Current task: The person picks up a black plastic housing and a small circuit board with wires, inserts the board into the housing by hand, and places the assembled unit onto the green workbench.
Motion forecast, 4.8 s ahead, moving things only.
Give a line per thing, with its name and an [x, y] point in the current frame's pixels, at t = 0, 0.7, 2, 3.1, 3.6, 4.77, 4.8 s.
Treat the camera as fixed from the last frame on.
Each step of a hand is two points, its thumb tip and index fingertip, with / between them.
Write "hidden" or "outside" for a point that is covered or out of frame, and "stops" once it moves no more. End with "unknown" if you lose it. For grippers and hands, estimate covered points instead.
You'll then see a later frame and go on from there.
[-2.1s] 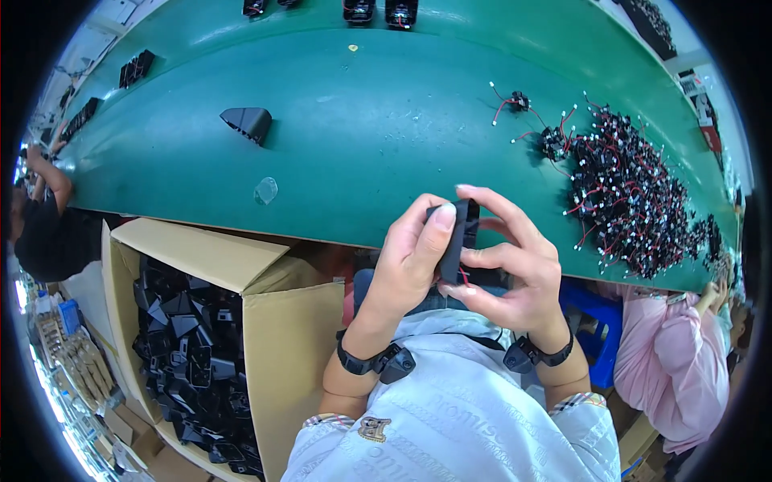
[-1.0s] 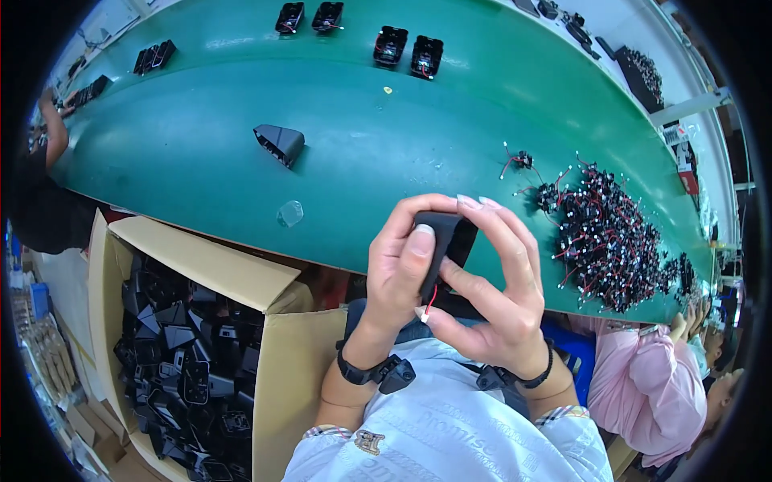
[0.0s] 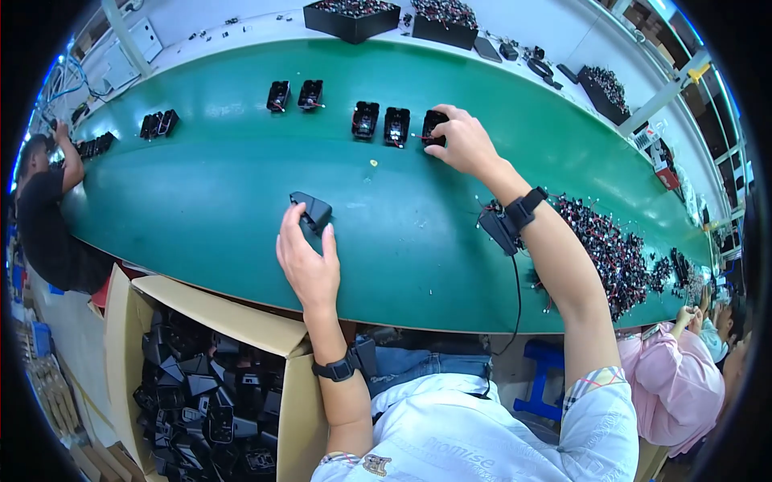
black plastic housing: [312, 211] [335, 224] [391, 237] [402, 262] [451, 314] [456, 307] [455, 308]
small wired circuit board: [492, 207] [492, 207] [451, 271] [474, 298] [463, 330] [444, 320] [445, 321]
left hand: [328, 229]/[301, 206] [345, 231]/[326, 193] [451, 276]/[445, 253] [409, 286]/[407, 234] [416, 323]/[450, 282] [414, 289]/[440, 273] [412, 288]/[437, 272]
right hand: [429, 150]/[434, 137] [496, 212]/[493, 190] [490, 266]/[497, 242] [478, 299]/[484, 293] [462, 338]/[469, 326] [449, 330]/[455, 317] [450, 329]/[454, 317]

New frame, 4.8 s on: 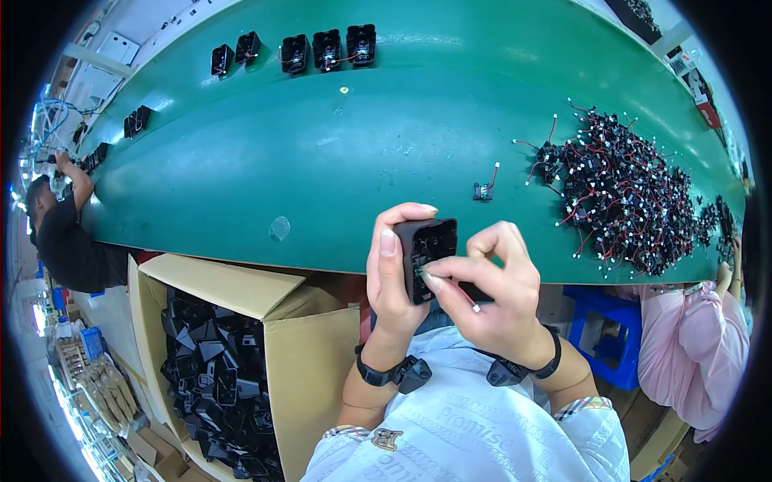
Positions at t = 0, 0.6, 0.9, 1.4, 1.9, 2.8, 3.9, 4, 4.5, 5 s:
black plastic housing: [426, 259] [459, 229] [433, 228] [365, 35] [343, 43] stops
black plastic housing: hidden hidden hidden hidden hidden [244, 290] [471, 152] [484, 161] [463, 229] [451, 231]
small wired circuit board: [423, 274] hidden hidden hidden [344, 49] stops
small wired circuit board: [482, 192] [482, 192] [482, 192] [482, 192] [482, 192] [463, 195] [503, 215] [510, 207] [499, 247] [483, 231]
left hand: [376, 234]/[417, 208] [448, 227]/[440, 213] [431, 219]/[426, 216] [399, 199]/[396, 189] [410, 205]/[412, 198] [247, 300]/[218, 284] [507, 147]/[499, 172] [474, 113]/[508, 140] [484, 241]/[474, 190] [437, 206]/[448, 185]
right hand: [437, 282]/[437, 268] [496, 273]/[477, 250] [502, 250]/[450, 235] [382, 59]/[395, 47] [408, 56]/[406, 30] [471, 191]/[469, 185] [495, 216]/[509, 200] [512, 214]/[526, 205] [506, 251]/[514, 246] [493, 243]/[496, 234]

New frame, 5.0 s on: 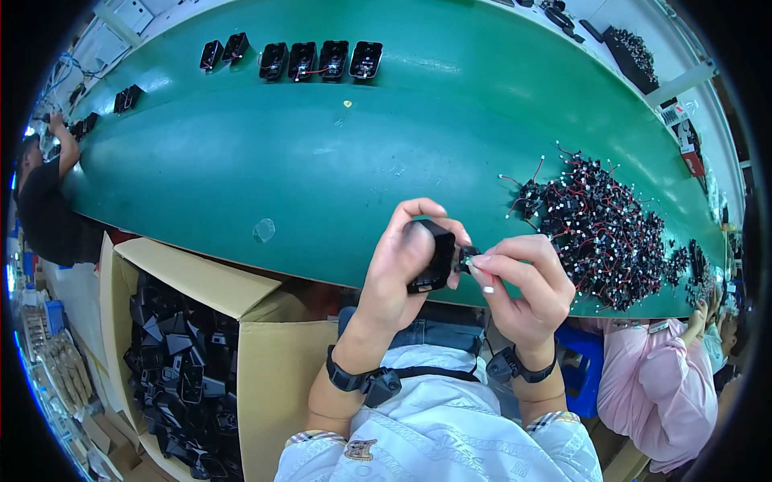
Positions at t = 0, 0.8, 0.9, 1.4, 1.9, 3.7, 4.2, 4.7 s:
black plastic housing: [431, 255] [438, 274] [436, 272] [428, 265] [428, 264] [345, 60] stops
small wired circuit board: [467, 259] [435, 297] [432, 297] [426, 292] [426, 283] [344, 65] stops
left hand: [429, 232]/[440, 213] [394, 224]/[438, 227] [393, 227]/[438, 231] [381, 223]/[424, 227] [381, 229]/[419, 223] [364, 266]/[362, 259] [208, 374]/[179, 332] [167, 327]/[151, 322]
right hand: [473, 271]/[479, 263] [442, 306]/[445, 294] [441, 309]/[446, 296] [445, 299]/[446, 289] [442, 292]/[444, 282] [375, 89]/[381, 66] [531, 182]/[542, 165] [499, 174]/[497, 166]

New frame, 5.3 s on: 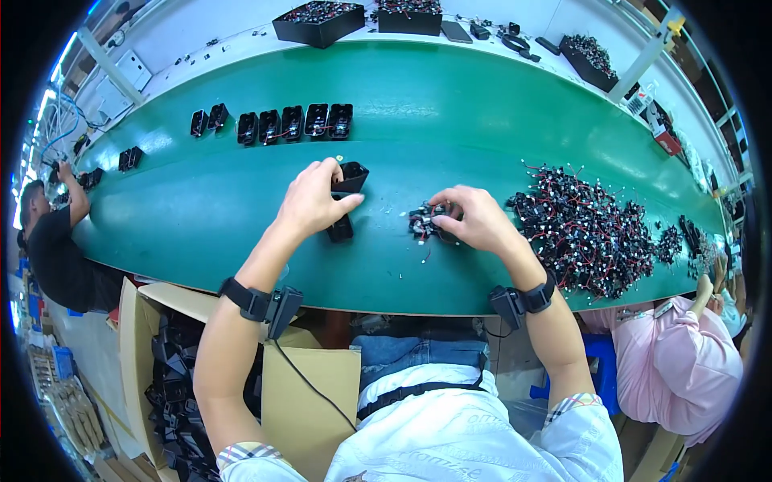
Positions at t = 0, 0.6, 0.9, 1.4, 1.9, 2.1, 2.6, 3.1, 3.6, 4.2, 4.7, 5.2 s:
black plastic housing: [349, 178] [406, 165] [383, 250] [424, 282] [413, 297] [433, 297] [412, 284] [407, 284] [405, 286] [408, 300] [414, 312] [408, 297]
small wired circuit board: [439, 213] [445, 210] [449, 208] [439, 298] [423, 296] [422, 298] [418, 303] [413, 305] [415, 308] [422, 285] [422, 297] [421, 309]
small wired circuit board: [448, 231] [459, 219] stops
left hand: [355, 195]/[332, 183] [424, 182]/[389, 151] [397, 266]/[377, 231] [412, 305]/[431, 242] [375, 259]/[435, 261] [402, 311]/[415, 262] [365, 264]/[415, 262] [361, 269]/[401, 257] [363, 269]/[402, 257] [414, 306]/[388, 282] [423, 318]/[404, 287] [382, 309]/[392, 276]
right hand: [442, 223]/[436, 200] [435, 209]/[422, 196] [457, 221]/[453, 213] [444, 303]/[444, 289] [436, 300]/[440, 289] [441, 287]/[443, 276] [424, 308]/[428, 296] [425, 310]/[428, 300] [430, 309]/[436, 299] [429, 295]/[438, 296] [433, 308]/[442, 307] [423, 312]/[408, 271]

